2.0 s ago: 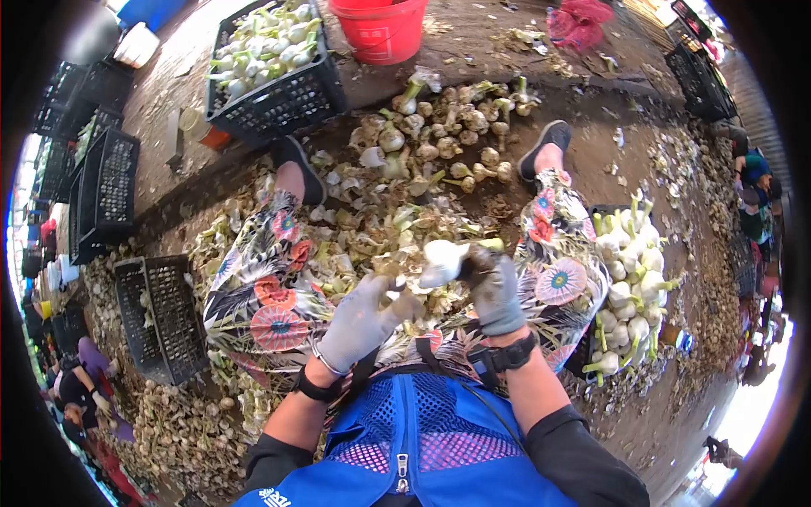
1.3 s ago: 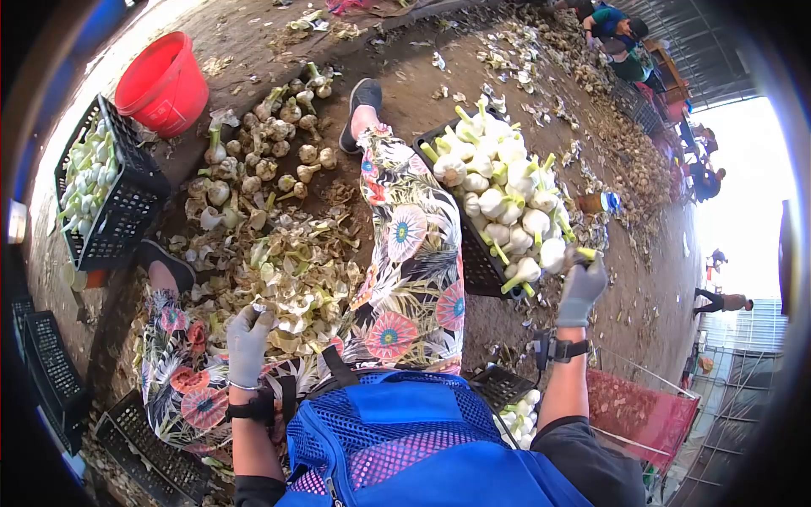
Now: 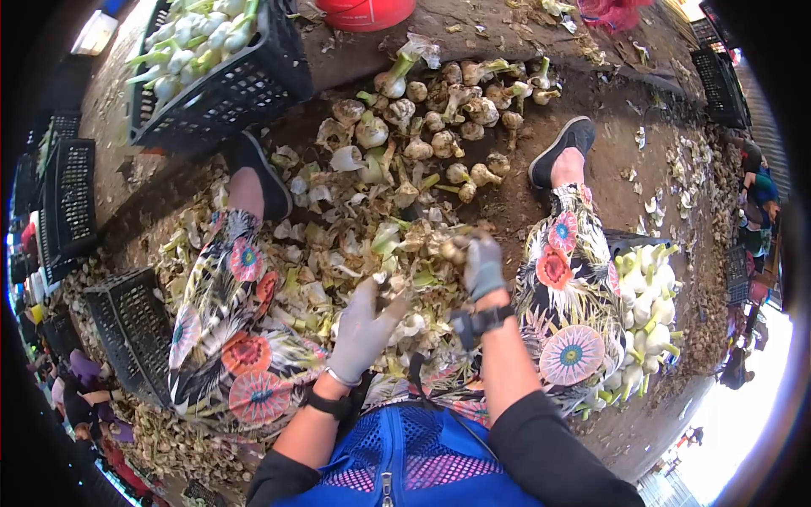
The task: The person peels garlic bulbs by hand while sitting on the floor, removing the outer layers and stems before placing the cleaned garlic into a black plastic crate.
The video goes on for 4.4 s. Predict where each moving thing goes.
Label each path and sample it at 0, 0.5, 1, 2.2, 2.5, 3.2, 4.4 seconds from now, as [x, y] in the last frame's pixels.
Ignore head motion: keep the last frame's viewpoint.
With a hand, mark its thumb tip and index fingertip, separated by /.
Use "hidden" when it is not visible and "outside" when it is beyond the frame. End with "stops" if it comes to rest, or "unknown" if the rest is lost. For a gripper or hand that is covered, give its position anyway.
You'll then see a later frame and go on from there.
garlic bulb: [452, 248] [371, 369] [358, 393] [367, 404] [364, 389] [388, 418] [477, 415]
left hand: [402, 304]/[390, 289] [398, 375]/[376, 321] [382, 395]/[361, 337] [358, 381]/[375, 349] [368, 381]/[364, 340] [375, 390]/[409, 366] [422, 386]/[424, 356]
right hand: [461, 236]/[462, 227] [403, 336]/[401, 319] [399, 357]/[394, 327] [395, 375]/[391, 348] [402, 367]/[388, 337] [442, 356]/[433, 327] [504, 382]/[503, 361]

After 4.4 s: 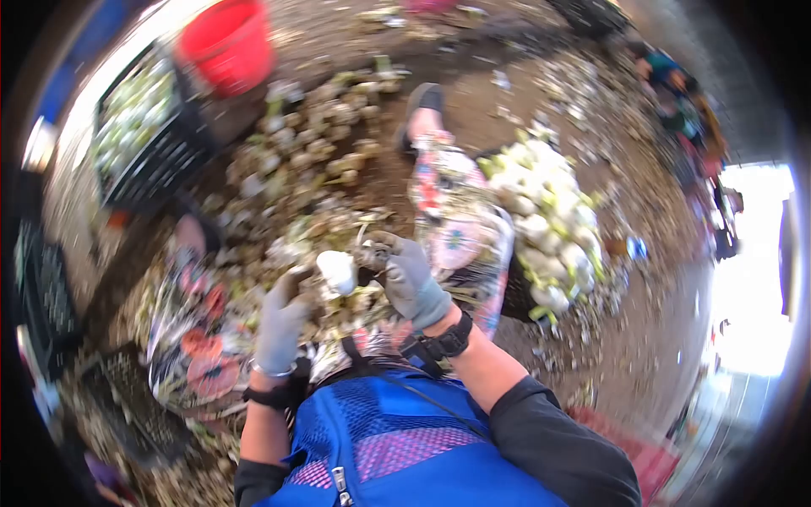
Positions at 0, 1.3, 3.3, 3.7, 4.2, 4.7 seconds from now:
garlic bulb: [350, 161] [350, 161] hidden [351, 160] [303, 227] [280, 266]
left hand: [315, 291]/[316, 275] [282, 250]/[294, 256] [94, 408]/[92, 395] [218, 242]/[233, 243] [299, 245]/[270, 226] [279, 267]/[271, 248]
right hand: [372, 258]/[365, 244] [366, 150]/[369, 141] [342, 252]/[330, 245] [361, 168]/[362, 159] [314, 209]/[302, 203] [293, 254]/[292, 247]

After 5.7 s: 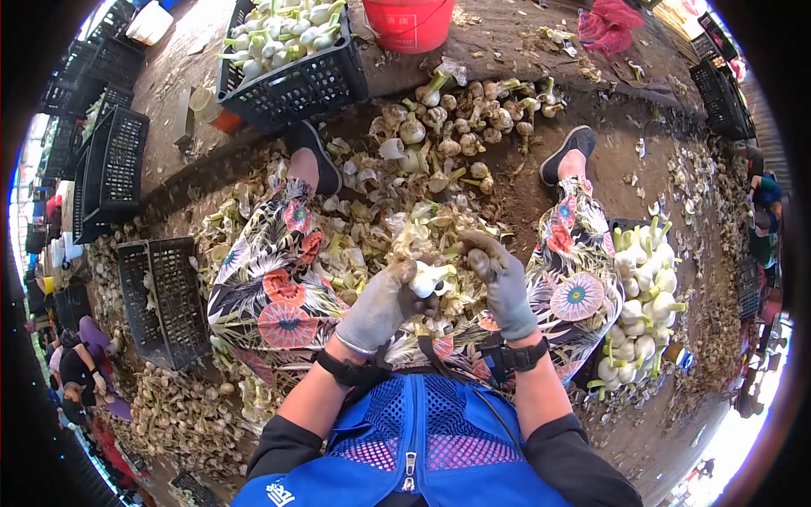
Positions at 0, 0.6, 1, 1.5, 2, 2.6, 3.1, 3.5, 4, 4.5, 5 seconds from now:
garlic bulb: [424, 280] [429, 272] [431, 286] [464, 272] [471, 273] [443, 276] [435, 269] [425, 267] [356, 300] [192, 453] outside
left hand: [405, 257]/[433, 265] [422, 277]/[424, 274] [418, 293]/[422, 273] [427, 301]/[419, 300] [435, 303]/[441, 284] [450, 284]/[446, 275] [433, 269]/[433, 253] [432, 272]/[423, 244] [356, 309]/[355, 282] [189, 457]/[189, 448] outside
right hand: [470, 267]/[459, 242] [449, 292]/[441, 271] [448, 286]/[449, 265] [489, 257]/[479, 257] [500, 249]/[478, 252] [464, 257]/[456, 257] [457, 280]/[447, 270] [469, 285]/[455, 272] [396, 310]/[375, 313] [319, 329]/[311, 325] [379, 231]/[373, 240]

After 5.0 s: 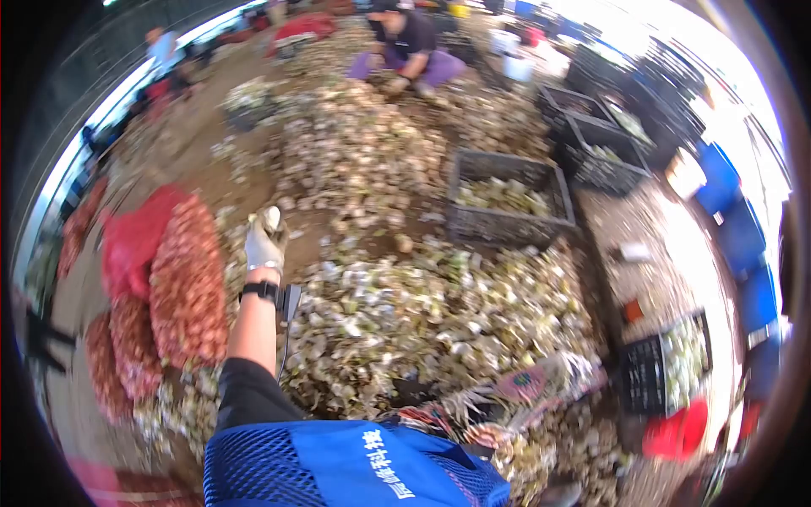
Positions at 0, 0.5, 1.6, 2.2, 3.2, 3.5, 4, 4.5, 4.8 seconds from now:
garlic bulb: [271, 219] [632, 362] hidden hidden hidden hidden hidden hidden hidden
garlic bulb: hidden hidden [560, 486] [579, 478] [577, 484] [563, 493] [572, 492] [563, 488] [578, 473]
left hand: [257, 214]/[265, 216] [633, 345]/[631, 358] [569, 470]/[565, 460] [576, 485]/[578, 475] [576, 481]/[573, 486] [573, 473]/[564, 475] [565, 495]/[563, 481] [559, 483]/[552, 478] [570, 473]/[558, 467]
right hand: [582, 457]/[574, 452] [533, 505]/[526, 504] [556, 487]/[562, 486] [568, 484]/[566, 481] [553, 496]/[571, 488] [562, 501]/[566, 496] [571, 504]/[570, 494] [563, 493]/[560, 487] [579, 476]/[578, 477]

